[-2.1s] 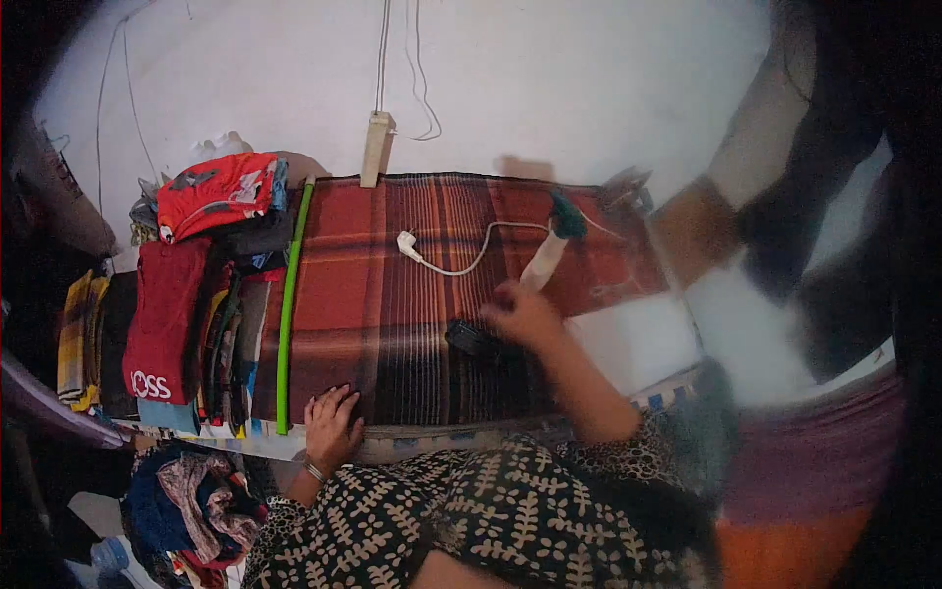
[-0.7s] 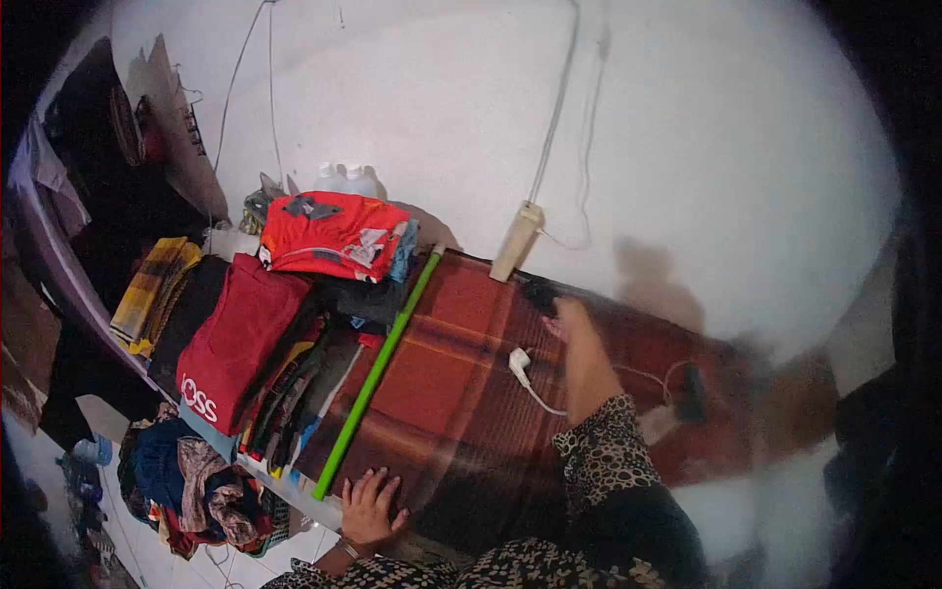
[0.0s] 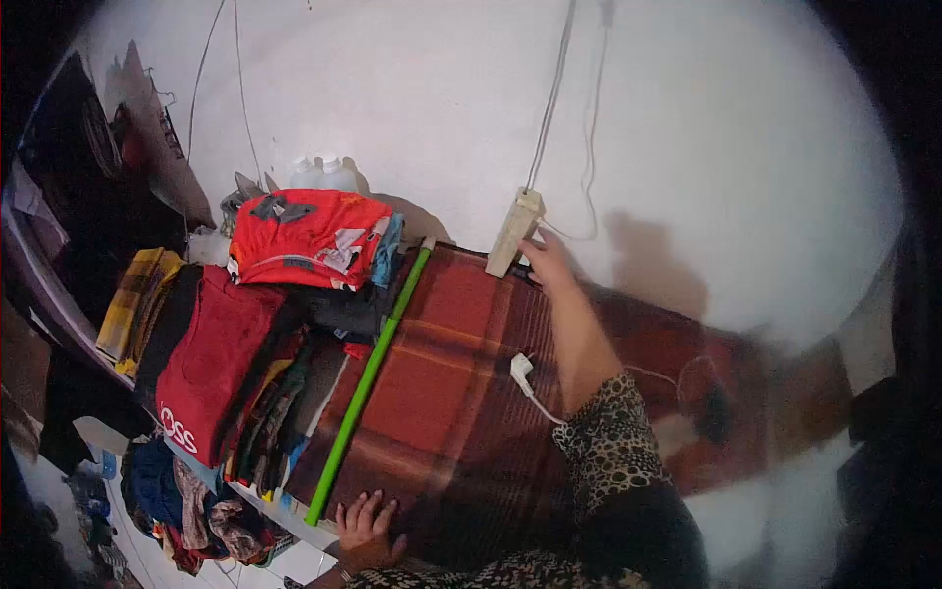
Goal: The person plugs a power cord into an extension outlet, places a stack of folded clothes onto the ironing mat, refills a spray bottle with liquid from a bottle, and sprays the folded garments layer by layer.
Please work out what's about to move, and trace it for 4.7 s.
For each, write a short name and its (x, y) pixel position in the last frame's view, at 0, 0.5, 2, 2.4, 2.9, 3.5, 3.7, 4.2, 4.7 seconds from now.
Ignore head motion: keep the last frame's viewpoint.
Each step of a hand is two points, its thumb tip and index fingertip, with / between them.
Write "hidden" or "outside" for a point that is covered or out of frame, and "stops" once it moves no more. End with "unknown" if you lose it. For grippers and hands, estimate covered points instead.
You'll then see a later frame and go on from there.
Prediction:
white power plug with cord: (521, 368) (521, 368) (521, 368) (521, 367) (516, 261) (507, 261) (510, 259) (508, 256) (506, 251)
right hand: (517, 240)/(533, 234) (497, 220)/(529, 195) (500, 232)/(552, 204) (514, 379)/(541, 374) (516, 278)/(526, 270) (507, 278)/(517, 271) (509, 274)/(519, 267) (507, 266)/(514, 265) (504, 256)/(527, 244)

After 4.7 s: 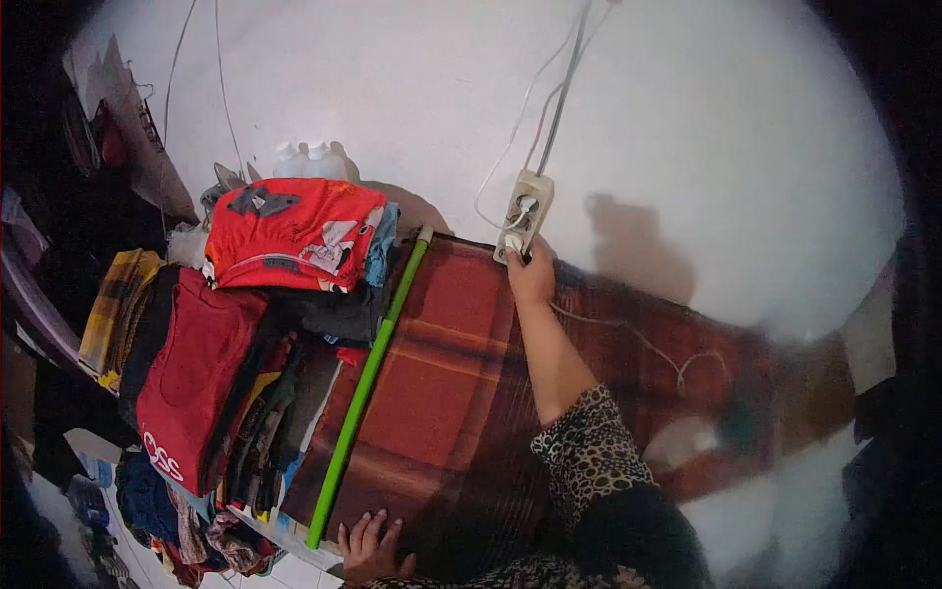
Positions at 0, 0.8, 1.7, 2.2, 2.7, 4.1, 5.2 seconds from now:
left hand: (410, 558)/(393, 523) (409, 557)/(393, 522) (408, 547)/(397, 515) (412, 577)/(392, 551) (272, 581)/(256, 562) (135, 411)/(150, 412) (135, 411)/(157, 410)
right hand: (509, 249)/(534, 236) (511, 252)/(531, 246) (642, 574)/(644, 551) outside/(609, 580) outside/(509, 574) (242, 396)/(269, 362) (137, 407)/(137, 388)

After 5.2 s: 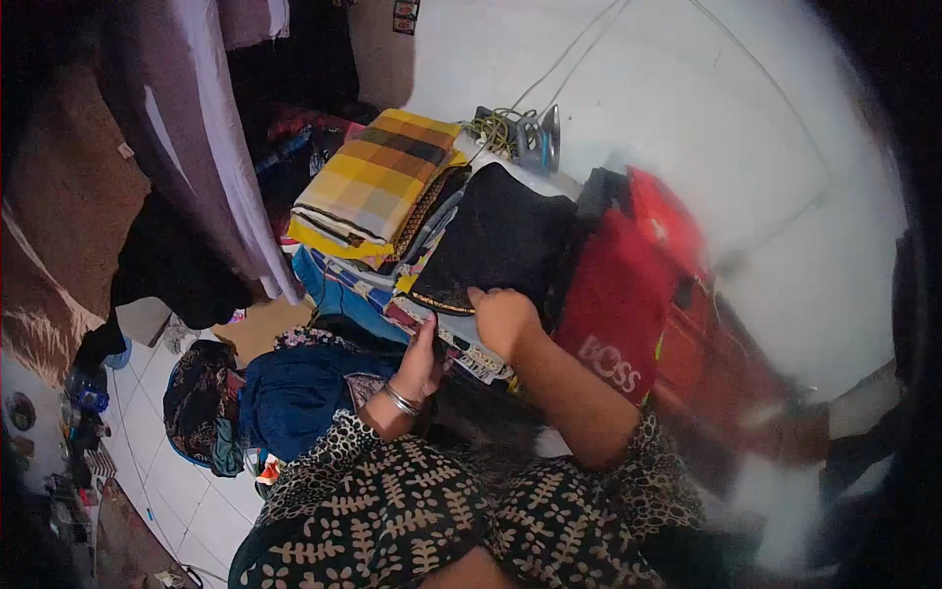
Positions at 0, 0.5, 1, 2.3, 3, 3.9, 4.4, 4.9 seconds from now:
folded clothes stack with black top: (497, 243) (494, 249) (494, 256) (462, 272) (440, 235) (504, 262) (521, 332) (537, 337)
left hand: (426, 313)/(446, 317) (433, 320)/(449, 322) (454, 314)/(463, 325) (409, 309)/(434, 310) (342, 303)/(387, 300) (354, 251)/(406, 254) (421, 318)/(441, 325) (450, 368)/(459, 365)
right hand: (484, 312)/(477, 288) (480, 332)/(473, 308) (461, 357)/(462, 310) (447, 360)/(439, 363) (455, 365)/(448, 366) (596, 288)/(589, 282) (601, 354)/(596, 347) (606, 321)/(597, 316)

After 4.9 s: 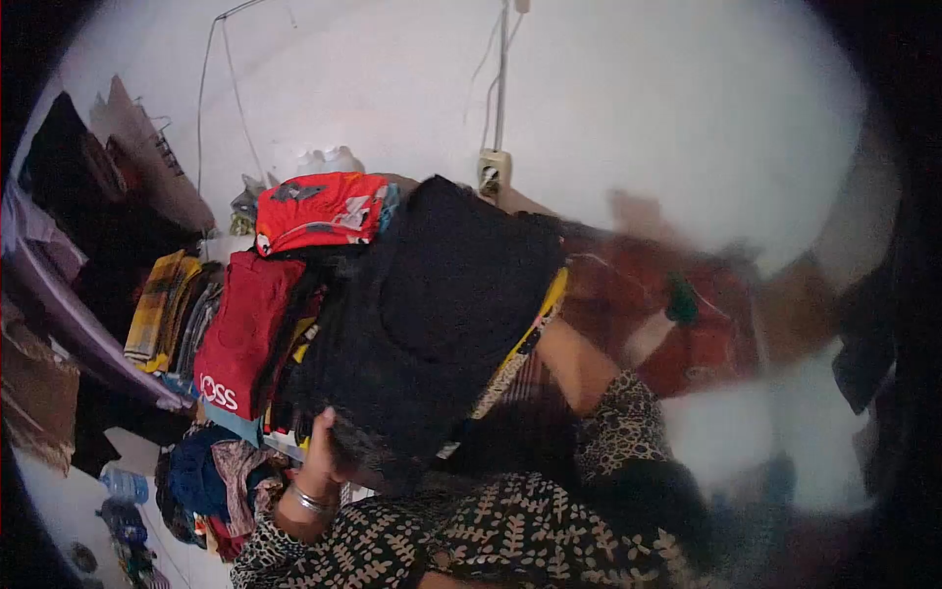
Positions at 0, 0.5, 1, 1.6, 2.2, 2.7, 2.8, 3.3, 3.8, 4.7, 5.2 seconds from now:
folded clothes stack with black top: (434, 331) (477, 344) (488, 345) (493, 352) (515, 376) (517, 375) (519, 373) (527, 370) stops
left hand: (329, 407)/(357, 400) (400, 417)/(426, 414) (439, 427)/(455, 435) (422, 356)/(431, 369) (457, 417)/(460, 404) (461, 320)/(475, 334) (470, 305)/(484, 320) (488, 278)/(500, 292) (488, 285)/(478, 276) (479, 268)/(468, 269) (484, 267)/(482, 271)
right hand: (497, 273)/(492, 274) (540, 280)/(531, 279) (571, 336)/(569, 335) (542, 413)/(541, 415) (583, 424)/(574, 422) (584, 398)/(580, 397) (588, 350)/(583, 357) (586, 323)/(595, 319) (555, 400)/(572, 370) (574, 353)/(581, 340) (588, 280)/(597, 276)

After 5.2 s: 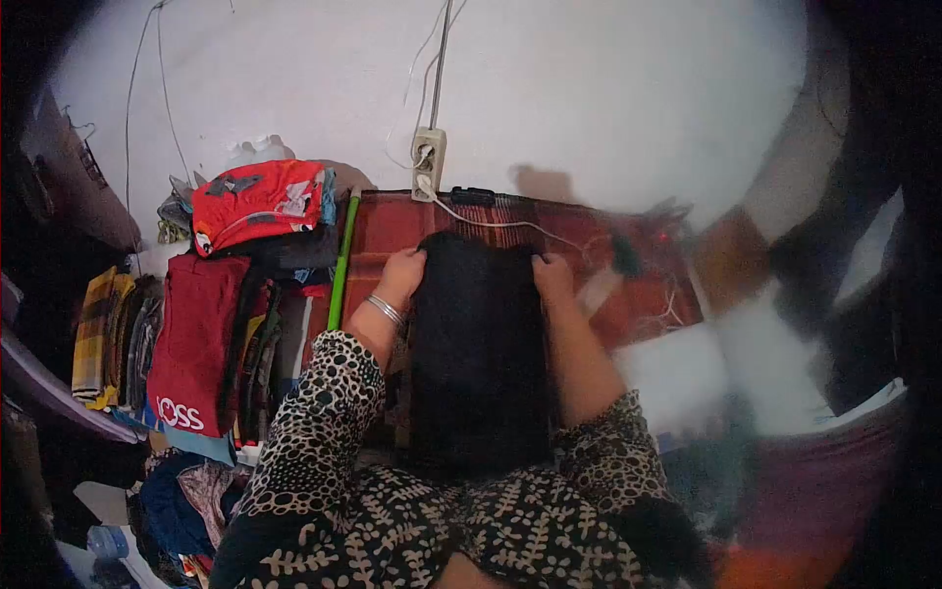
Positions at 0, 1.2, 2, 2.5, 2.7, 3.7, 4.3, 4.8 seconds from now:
folded clothes stack with black top: (478, 350) (480, 359) (480, 359) (480, 359) (480, 358) (485, 368) (457, 338) (457, 338)
white spray bottle: (598, 290) (593, 300) (598, 428) (598, 457) (603, 470) (601, 483) (523, 446) (455, 471)
green spray head with tube: (624, 255) (628, 253) (604, 361) (610, 399) (624, 423) (621, 457) (684, 401) (529, 516)
left hand: (421, 249)/(420, 253) (453, 469)/(474, 441) (431, 476)/(434, 460) (459, 479)/(469, 466) (492, 471)/(502, 451) (518, 353)/(511, 340) (502, 478)/(499, 433) (423, 416)/(471, 422)
right hand: (533, 255)/(542, 250) (605, 250)/(614, 242) (572, 354)/(569, 343) (583, 391)/(582, 382) (596, 415)/(593, 411) (586, 443)/(591, 427) (643, 368)/(635, 350) (485, 504)/(469, 482)

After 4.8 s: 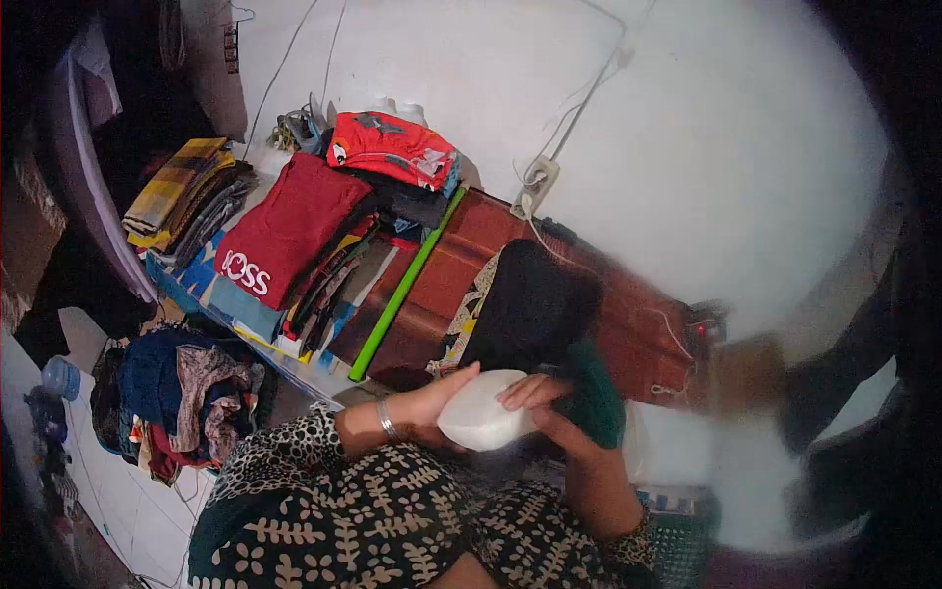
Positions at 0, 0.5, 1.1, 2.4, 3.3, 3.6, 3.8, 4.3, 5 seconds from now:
white spray bottle: (490, 411) (498, 386) (522, 377) (438, 291) (431, 285) (431, 285) (431, 285) hidden hidden
green spray head with tube: (593, 395) (622, 376) (611, 312) (535, 371) (496, 336) (496, 336) hidden hidden hidden
left hand: (475, 363)/(506, 390) (465, 376)/(475, 345) (520, 395)/(525, 342) (442, 301)/(427, 275) (311, 216)/(324, 180) (316, 231)/(328, 193) stops
right hand: (527, 423)/(527, 393) (574, 374)/(562, 370) (579, 327)/(571, 317) (553, 383)/(542, 354) (512, 343)/(544, 309) (413, 119)/(430, 113) (400, 91)/(409, 86) (400, 115)/(419, 107) (410, 124)/(428, 116)

